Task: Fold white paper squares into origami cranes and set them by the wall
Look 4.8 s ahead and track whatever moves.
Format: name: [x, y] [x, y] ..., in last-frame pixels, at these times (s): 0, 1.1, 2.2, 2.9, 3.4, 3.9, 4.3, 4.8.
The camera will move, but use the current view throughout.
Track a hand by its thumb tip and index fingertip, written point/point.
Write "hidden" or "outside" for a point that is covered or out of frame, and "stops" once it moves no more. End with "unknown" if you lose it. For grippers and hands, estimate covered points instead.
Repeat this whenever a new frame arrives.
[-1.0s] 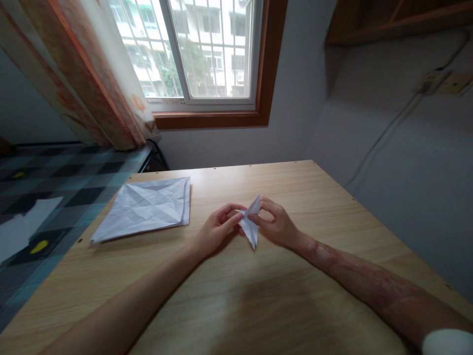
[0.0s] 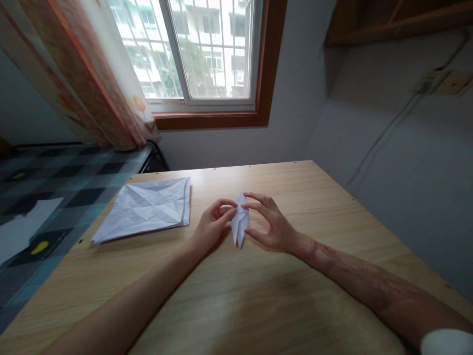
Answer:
left hand: [239, 211]/[237, 208] [241, 212]/[239, 223] [243, 213]/[238, 225] [245, 216]/[241, 227] [243, 214]/[240, 223] [242, 213]/[239, 223] [240, 210]/[239, 219] [245, 215]/[246, 220]
right hand: [246, 230]/[242, 207] [254, 212]/[251, 202] [258, 205]/[263, 204] [260, 203]/[260, 202] [257, 202]/[256, 203] [258, 201]/[259, 208] [256, 205]/[261, 218] [248, 220]/[247, 221]

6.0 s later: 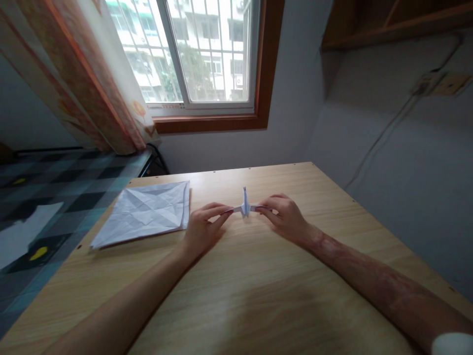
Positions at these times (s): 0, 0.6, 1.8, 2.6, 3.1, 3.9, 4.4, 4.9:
white paper crane: [245, 208] [254, 195] [301, 174] stops
creased white paper square: [149, 210] [149, 210] [149, 210] [149, 210] [149, 210] [149, 210] [149, 199] [180, 204]
left hand: [231, 212]/[234, 212] [229, 214]/[230, 214] [233, 220]/[231, 216] [233, 219]/[231, 216] [233, 219]/[231, 216] [214, 226]/[217, 199] [171, 217]/[172, 207] unknown
right hand: [256, 209]/[256, 214] [271, 192]/[269, 196] [312, 183]/[310, 179] [313, 185]/[313, 175] [300, 183]/[301, 175] [257, 222]/[250, 203] stops

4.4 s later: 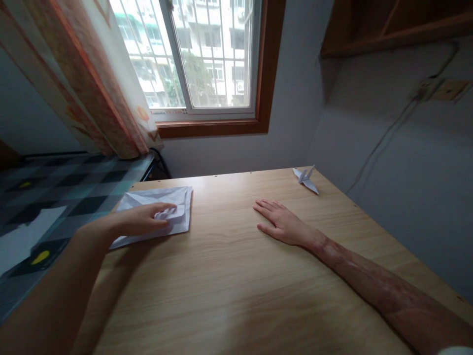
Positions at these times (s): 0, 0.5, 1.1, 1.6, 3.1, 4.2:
creased white paper square: [152, 203] [184, 209] [231, 218] [238, 215] [241, 218] [243, 223]
right hand: [259, 226]/[252, 207] [260, 226]/[252, 207] [263, 225]/[248, 219] [267, 212]/[270, 221] [264, 212]/[262, 213] [253, 248]/[244, 213]

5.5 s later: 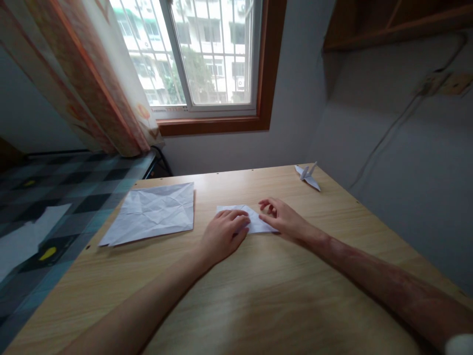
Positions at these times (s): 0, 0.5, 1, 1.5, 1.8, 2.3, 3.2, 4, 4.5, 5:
creased white paper square: [250, 220] [245, 218] [235, 218] [245, 217] [252, 217] [248, 219] [241, 221] [243, 219] [250, 217] [243, 205]
left hand: [246, 229]/[250, 225] [243, 226]/[246, 225] [241, 219]/[242, 223] [232, 213]/[231, 223] [233, 216]/[232, 219] [240, 228]/[247, 218] [236, 228]/[242, 208] [244, 234]/[243, 210] [241, 228]/[242, 221] [230, 207]/[238, 198]
right hand: [261, 217]/[259, 208] [249, 217]/[250, 211] [249, 224]/[243, 219] [254, 209]/[253, 203] [259, 204]/[264, 192] [255, 216]/[246, 212] [244, 252]/[238, 213] [276, 251]/[266, 218] [266, 237]/[257, 212] [244, 209]/[246, 200]

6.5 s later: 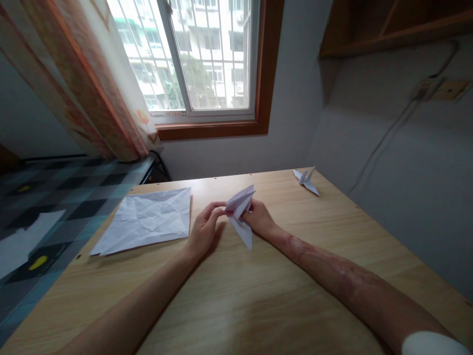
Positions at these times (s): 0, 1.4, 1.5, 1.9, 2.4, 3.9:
creased white paper square: [240, 211] [249, 213] [249, 213] [246, 212] [241, 224] [236, 221]
left hand: [225, 209]/[229, 207] [234, 213]/[234, 214] [233, 213]/[233, 214] [230, 211]/[231, 211] [233, 213]/[230, 210] [231, 218]/[232, 216]
right hand: [237, 213]/[236, 212] [232, 217]/[236, 204] [232, 217]/[235, 205] [237, 215]/[233, 206] [242, 212]/[235, 209] [246, 208]/[246, 211]

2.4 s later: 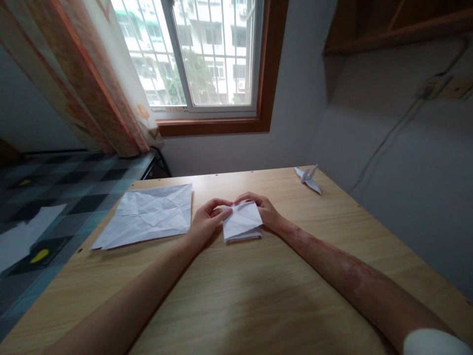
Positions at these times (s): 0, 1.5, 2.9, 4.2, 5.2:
left hand: [234, 210]/[231, 207] [232, 215]/[233, 213] [240, 229]/[247, 222] [240, 228]/[246, 212] [226, 215]/[230, 207]
right hand: [243, 209]/[236, 206] [246, 205]/[246, 208] [254, 211]/[261, 213] [251, 229]/[244, 232] [253, 230]/[245, 234]

